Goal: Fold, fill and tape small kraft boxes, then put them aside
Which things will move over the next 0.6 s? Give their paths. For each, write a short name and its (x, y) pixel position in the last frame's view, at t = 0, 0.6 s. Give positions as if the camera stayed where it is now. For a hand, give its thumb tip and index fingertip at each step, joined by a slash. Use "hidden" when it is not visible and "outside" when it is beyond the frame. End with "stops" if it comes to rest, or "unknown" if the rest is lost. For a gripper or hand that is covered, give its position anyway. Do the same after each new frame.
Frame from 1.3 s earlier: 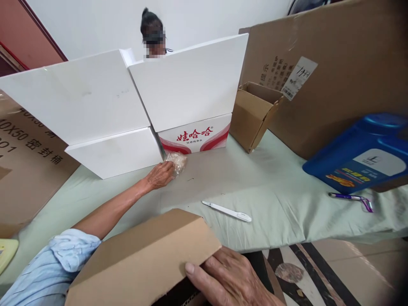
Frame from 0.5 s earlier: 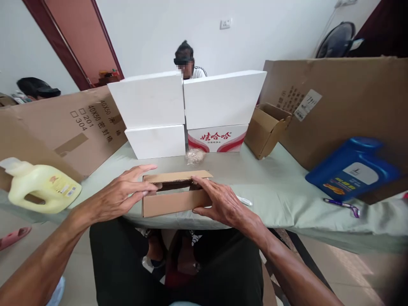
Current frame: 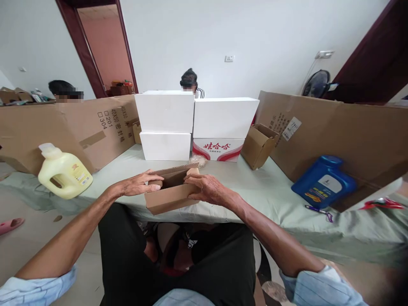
left hand: (159, 187)/(164, 180) (148, 201)/(151, 176)
right hand: (190, 195)/(183, 184) (188, 186)/(191, 174)

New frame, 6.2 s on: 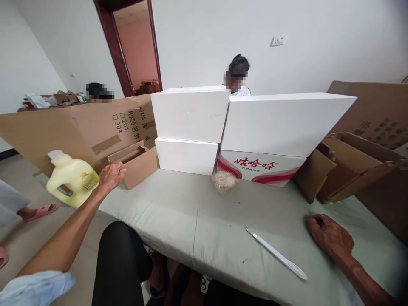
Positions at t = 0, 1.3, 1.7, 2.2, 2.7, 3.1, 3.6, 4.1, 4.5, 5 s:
small kraft box: (135, 165) (190, 226) (193, 237) (191, 240) (182, 242) (188, 245) (188, 251) (187, 253) (180, 254) (192, 252)
white utility knife: (277, 253) (277, 253) (277, 253) (277, 253) (268, 244) (261, 238) (216, 251) (208, 250) (194, 247) (207, 251)
left hand: (124, 170)/(124, 172) (152, 241)/(163, 222) (164, 245)/(164, 205) (162, 276)/(157, 210) (152, 258)/(157, 214) (156, 266)/(159, 225) (156, 277)/(159, 232) (154, 278)/(147, 250) (153, 279)/(150, 250) (166, 281)/(160, 248)
right hand: (308, 214)/(305, 223) (223, 248)/(217, 226) (227, 255)/(225, 244) (229, 246)/(224, 232) (235, 227)/(232, 230) (268, 244)/(268, 249) (225, 267)/(222, 260) (215, 260)/(222, 260) (213, 249)/(211, 257) (225, 250)/(221, 253)

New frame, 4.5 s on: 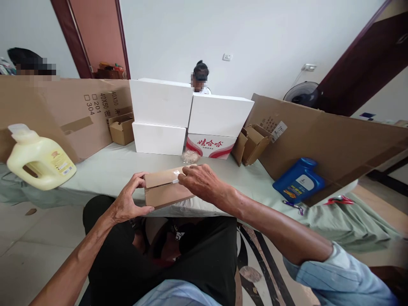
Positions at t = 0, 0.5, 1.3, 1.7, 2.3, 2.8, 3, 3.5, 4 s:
white utility knife: (177, 180) (186, 181) (220, 187) (234, 195) stops
left hand: (151, 204)/(147, 189) (160, 205)/(155, 186) (151, 205)/(148, 185) (142, 201)/(135, 183) (167, 176)/(172, 172) (176, 172)/(175, 175) (176, 168)/(171, 174) (162, 142)/(158, 150) (173, 168)/(171, 173)
right hand: (188, 177)/(187, 183) (194, 176)/(192, 181) (221, 183)/(220, 184) (200, 171)/(195, 163) (187, 182)/(186, 180) (187, 182)/(187, 181) (186, 182)/(186, 180) stops

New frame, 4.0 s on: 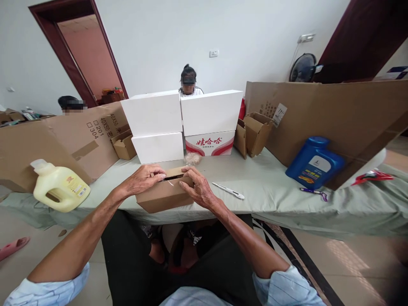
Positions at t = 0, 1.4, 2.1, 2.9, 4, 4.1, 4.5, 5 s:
small kraft box: (166, 191) (168, 190) (166, 190) (169, 183) (166, 183) (166, 183) (163, 181) (165, 196)
left hand: (166, 175)/(166, 180) (165, 179)/(166, 185) (161, 164)/(159, 167) (176, 163)/(174, 162) (138, 185)/(146, 182) (139, 186)/(147, 181) (141, 188)/(155, 181) unknown
right hand: (181, 183)/(184, 182) (180, 179)/(181, 176) (180, 172)/(179, 168) (170, 161)/(176, 165) (195, 159)/(193, 160) (196, 158)/(193, 157) (184, 171)/(181, 171) (181, 198)/(180, 183)

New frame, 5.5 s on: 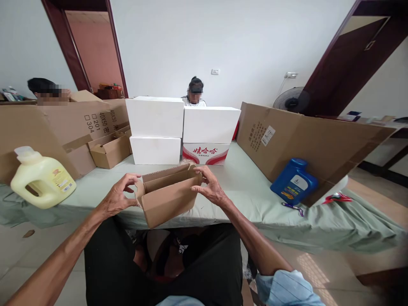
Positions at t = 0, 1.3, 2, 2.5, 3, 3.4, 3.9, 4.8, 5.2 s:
small kraft box: (168, 195) (205, 176) (239, 153) stops
small kraft box: (110, 150) (110, 150) (110, 150) (110, 150) (114, 148) (114, 148) (113, 156) (170, 199) (169, 197)
left hand: (142, 200)/(137, 184) (142, 178)/(129, 170) (141, 195)/(135, 191) (118, 176)/(110, 171) (116, 152)/(111, 148) (111, 151)/(106, 142) (111, 156)/(109, 155) (150, 216)/(156, 212) (145, 210)/(156, 198)
right hand: (190, 189)/(191, 171) (224, 200)/(227, 209) (240, 166)/(241, 168) unknown

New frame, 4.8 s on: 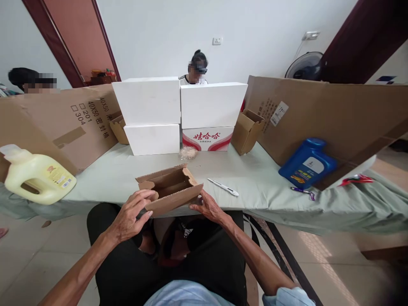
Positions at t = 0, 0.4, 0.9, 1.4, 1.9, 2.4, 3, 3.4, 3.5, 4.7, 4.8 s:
white utility knife: (223, 187) (223, 187) (223, 187) (223, 187) (223, 187) (223, 187) (223, 187) hidden hidden (176, 195) (176, 195)
left hand: (149, 209)/(154, 205) (144, 203)/(155, 190) (146, 182)/(131, 180) (144, 178)/(138, 176) (142, 203)/(141, 177) (151, 215)/(149, 188) (149, 211)/(147, 189) (151, 214)/(141, 177) (150, 211)/(141, 177) (149, 216)/(145, 200) (150, 216)/(146, 200)
right hand: (189, 205)/(189, 187) (188, 200)/(188, 186) (195, 193)/(190, 182) (192, 200)/(192, 183) (186, 173)/(194, 184) (208, 181)/(211, 181) (184, 198)/(183, 184) (190, 163)/(197, 179) (190, 164)/(195, 179) (187, 195)/(179, 194) (187, 196)/(179, 193)

